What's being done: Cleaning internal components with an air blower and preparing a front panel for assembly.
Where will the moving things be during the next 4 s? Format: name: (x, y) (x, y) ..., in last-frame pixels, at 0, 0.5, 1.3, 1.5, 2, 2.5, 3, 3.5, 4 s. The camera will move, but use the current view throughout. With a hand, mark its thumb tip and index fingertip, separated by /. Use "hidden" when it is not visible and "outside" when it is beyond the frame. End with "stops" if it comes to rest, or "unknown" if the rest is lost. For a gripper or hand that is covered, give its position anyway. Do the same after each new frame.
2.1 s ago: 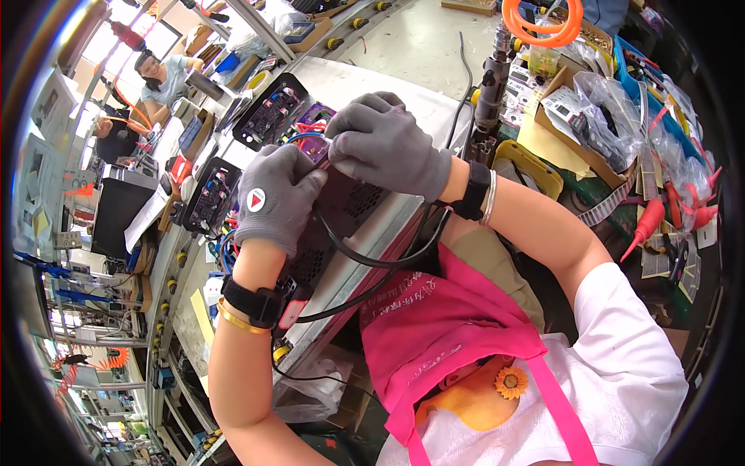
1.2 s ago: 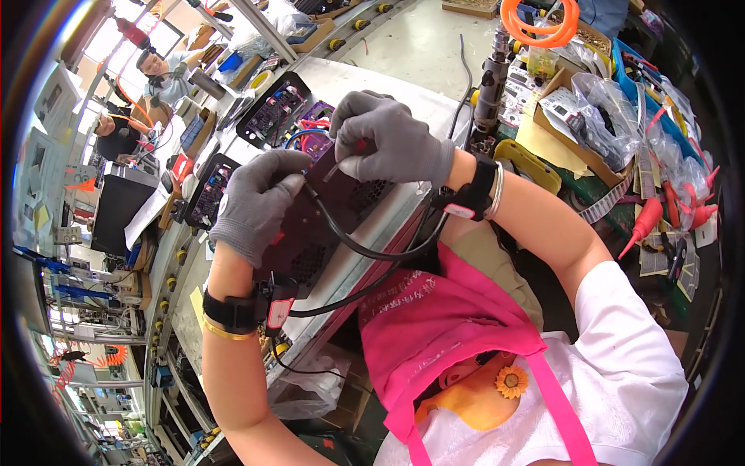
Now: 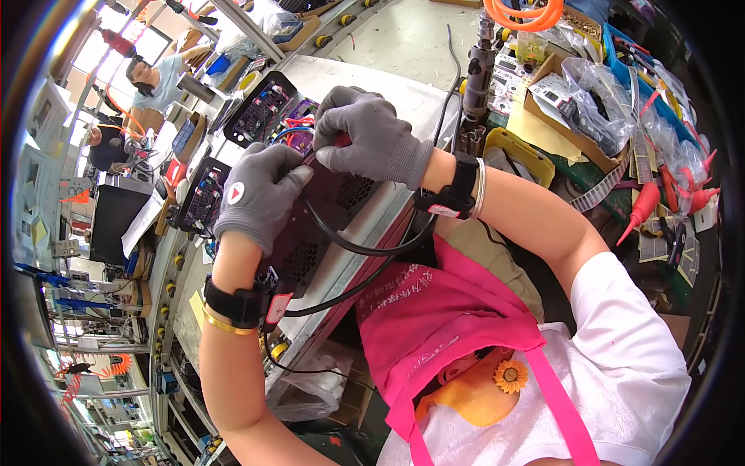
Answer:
black open welding machine with purple circuit board: (303, 137) (303, 137) (303, 137) (303, 137) (303, 137) (303, 137) (303, 137) (295, 96) (288, 110)
black open welding machine with purple circuit board: (240, 226) (240, 226) (240, 226) (244, 228) (278, 202) (274, 206) (440, 85) (444, 109) (370, 189)
left hand: (302, 173)/(296, 164) (304, 168)/(294, 167) (238, 312)/(228, 301) (276, 300)/(265, 287) (368, 259)/(361, 245) (281, 261)/(262, 229) (193, 164)/(223, 165) (240, 86)/(248, 89) (230, 104)/(255, 105)
right hand: (326, 154)/(328, 142) (326, 154)/(319, 122) (350, 157)/(363, 114) (335, 178)/(359, 139) (369, 35)/(365, 33) (334, 242)/(300, 204) (475, 119)/(468, 99) (486, 103)/(480, 89) (386, 115)/(376, 100)

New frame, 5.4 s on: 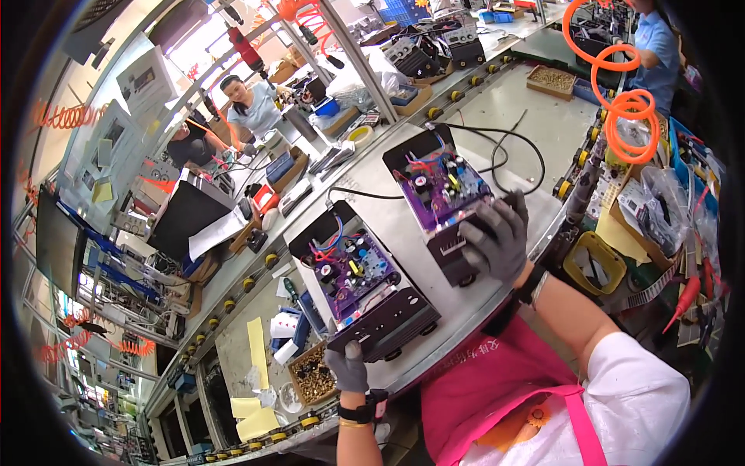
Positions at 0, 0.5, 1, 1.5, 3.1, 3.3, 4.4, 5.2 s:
black open welding machine with purple circuit board: (445, 200) (446, 185) (451, 192) stops
black open welding machine with purple circuit board: (359, 282) (372, 274) stops
white ZX7-315 front panel sticker: hidden hidden hidden hidden (634, 204) (545, 284) (500, 329) (507, 338)
left hand: (353, 340)/(345, 321) (371, 322)/(330, 316) (417, 302)/(425, 292) (418, 287)/(416, 285) (516, 362)/(503, 338) (516, 363)/(514, 344) (481, 357)/(476, 333) (479, 373)/(474, 347)
right hand: (467, 246)/(464, 225) (491, 203)/(500, 171) (489, 206)/(481, 178) (468, 218)/(456, 186) (642, 206)/(643, 194) (560, 304)/(551, 288) (521, 364)/(517, 338) (525, 373)/(523, 352)

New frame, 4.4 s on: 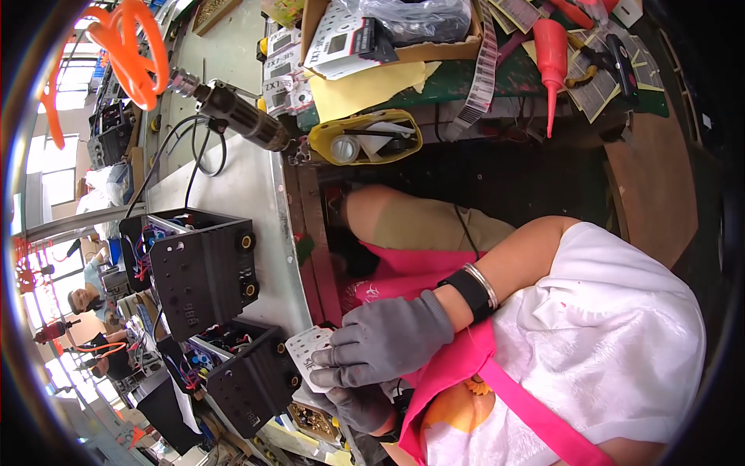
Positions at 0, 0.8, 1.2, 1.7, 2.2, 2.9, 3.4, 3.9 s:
white ZX7-315 front panel sticker: (312, 356) (325, 359) (326, 362) (315, 381) (281, 372) (262, 397) (252, 389) (252, 388)
white backing paper with holes: hidden hidden hidden (320, 416) (355, 437) (329, 434) (317, 423) (316, 423)
left hand: (321, 394)/(313, 354) (335, 405)/(315, 380) (331, 407)/(319, 383) (319, 438)/(300, 421) (313, 448)/(300, 442) (281, 426)/(280, 413) (269, 418)/(266, 406) (269, 417)/(268, 406)
right hand: (359, 373)/(317, 377) (371, 379)/(334, 384) (372, 383)/(334, 386) (329, 363)/(321, 360) (313, 342)/(304, 340) (263, 359)/(264, 352) (242, 358)/(246, 346) (241, 359)/(246, 346)

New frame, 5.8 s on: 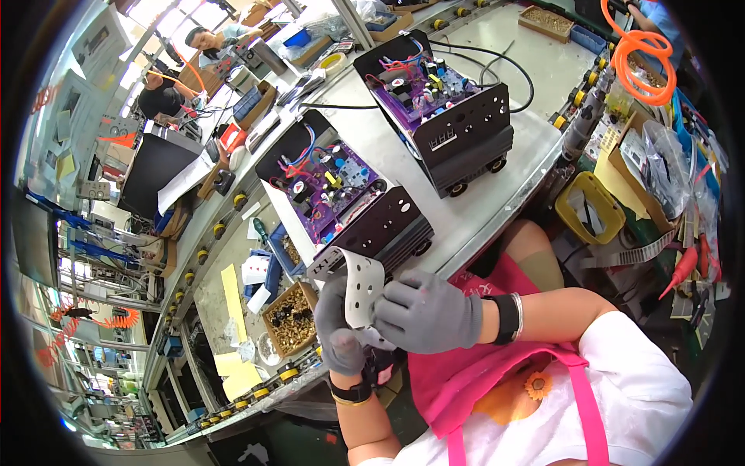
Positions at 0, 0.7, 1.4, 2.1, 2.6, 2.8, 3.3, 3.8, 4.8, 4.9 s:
white ZX7-315 front panel sticker: (352, 280) (350, 278) (345, 278) (362, 234) stops
white ZX7-315 front panel sticker: hidden hidden hidden hidden (630, 155) (630, 154) (501, 265) (457, 249) (488, 277) (488, 275)
white backing paper with holes: (375, 338) (369, 333) (368, 334) hidden hidden hidden (499, 351) (471, 341) (495, 342) (498, 341)
white backing paper with holes: hidden hidden hidden hidden hidden hidden hidden (585, 260) (565, 279) (565, 279)
left hand: (339, 312)/(360, 280) (340, 292)/(347, 274) (338, 293)/(336, 267) (388, 275)/(338, 240) (396, 280)/(392, 253) (446, 288)/(445, 269) (499, 281)/(506, 270) (442, 283)/(456, 285) (490, 269)/(493, 272) (493, 268)/(496, 269)
right hand: (389, 330)/(392, 320) (374, 272)/(373, 252) (372, 272)/(371, 261) (564, 173)/(567, 167) (640, 144)/(643, 142) (635, 148)/(635, 143) (524, 285)/(529, 266) (538, 275)/(540, 251) (499, 313)/(508, 266) (499, 309)/(508, 261)

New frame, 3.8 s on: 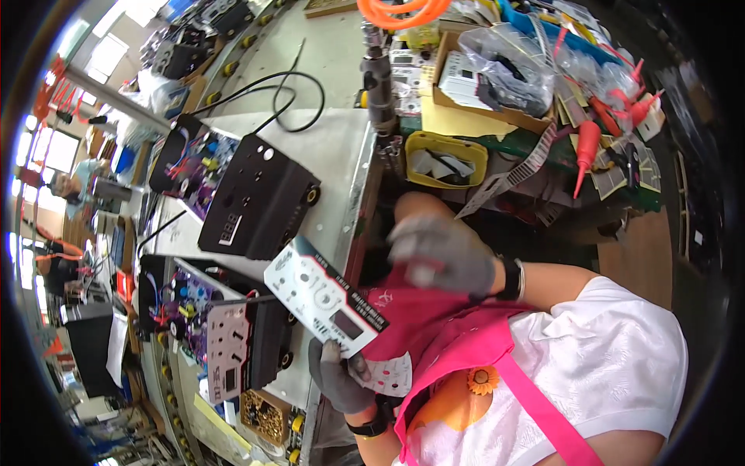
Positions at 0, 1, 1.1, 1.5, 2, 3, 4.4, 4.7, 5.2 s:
white ZX7-315 front panel sticker: (325, 297) (365, 308) (363, 307) (358, 317) (361, 304) (331, 247) (402, 197) (370, 228) (330, 268)
white backing paper with holes: (384, 373) (411, 357) (413, 356) (425, 355) (413, 356) (367, 339) hidden (261, 448) (296, 418)
white backing paper with holes: (483, 196) (478, 218) (478, 218) (478, 218) (478, 218) hidden hidden hidden hidden
left hand: (322, 343)/(340, 333) (358, 305)/(370, 296) (358, 304)/(370, 293) (350, 321)/(359, 298) (362, 319)/(364, 305) (344, 288)/(319, 289) (231, 457)/(228, 463) (219, 452)/(205, 442) (409, 286)/(367, 293)
right hand: (412, 277)/(399, 255) (392, 338)/(366, 299) (389, 335)/(363, 294) (380, 340)/(353, 302) (389, 333)/(357, 295) (386, 205)/(376, 205) (436, 141)/(421, 145) (403, 166)/(395, 170) (361, 240)/(354, 239)

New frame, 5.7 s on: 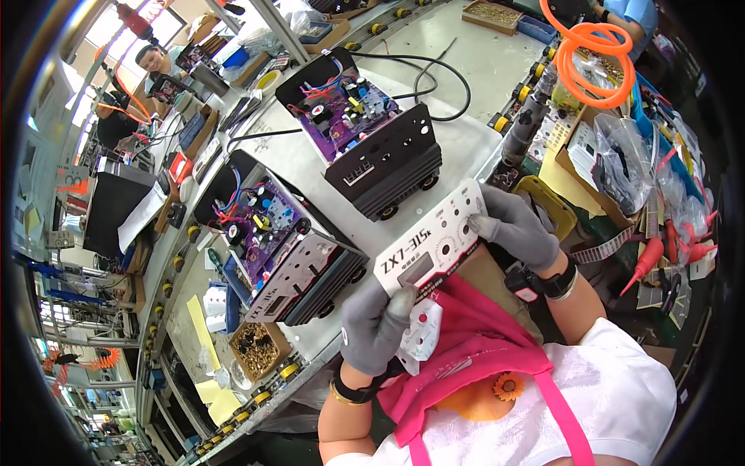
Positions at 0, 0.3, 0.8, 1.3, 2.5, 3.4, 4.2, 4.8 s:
white ZX7-315 front panel sticker: (432, 240) (457, 210) (544, 192) (489, 220) (435, 289) (458, 295) (440, 286) (437, 291)
white backing paper with holes: (421, 332) (404, 317) (446, 336) (477, 308) (447, 350) (427, 355) (411, 347) (411, 353)
left hand: (403, 291)/(409, 281) (390, 283)/(389, 287) (450, 305)/(426, 308) (507, 303)/(483, 268) (436, 316)/(430, 314) (410, 315)/(414, 317) (388, 309)/(396, 303) (389, 313)/(395, 314)
right hand: (477, 214)/(459, 187) (503, 170)/(480, 172) (506, 193)/(512, 210) (505, 190)/(482, 192) (448, 293)/(441, 272) (483, 182)/(482, 176) (489, 206)/(485, 161) (486, 226)/(493, 224)

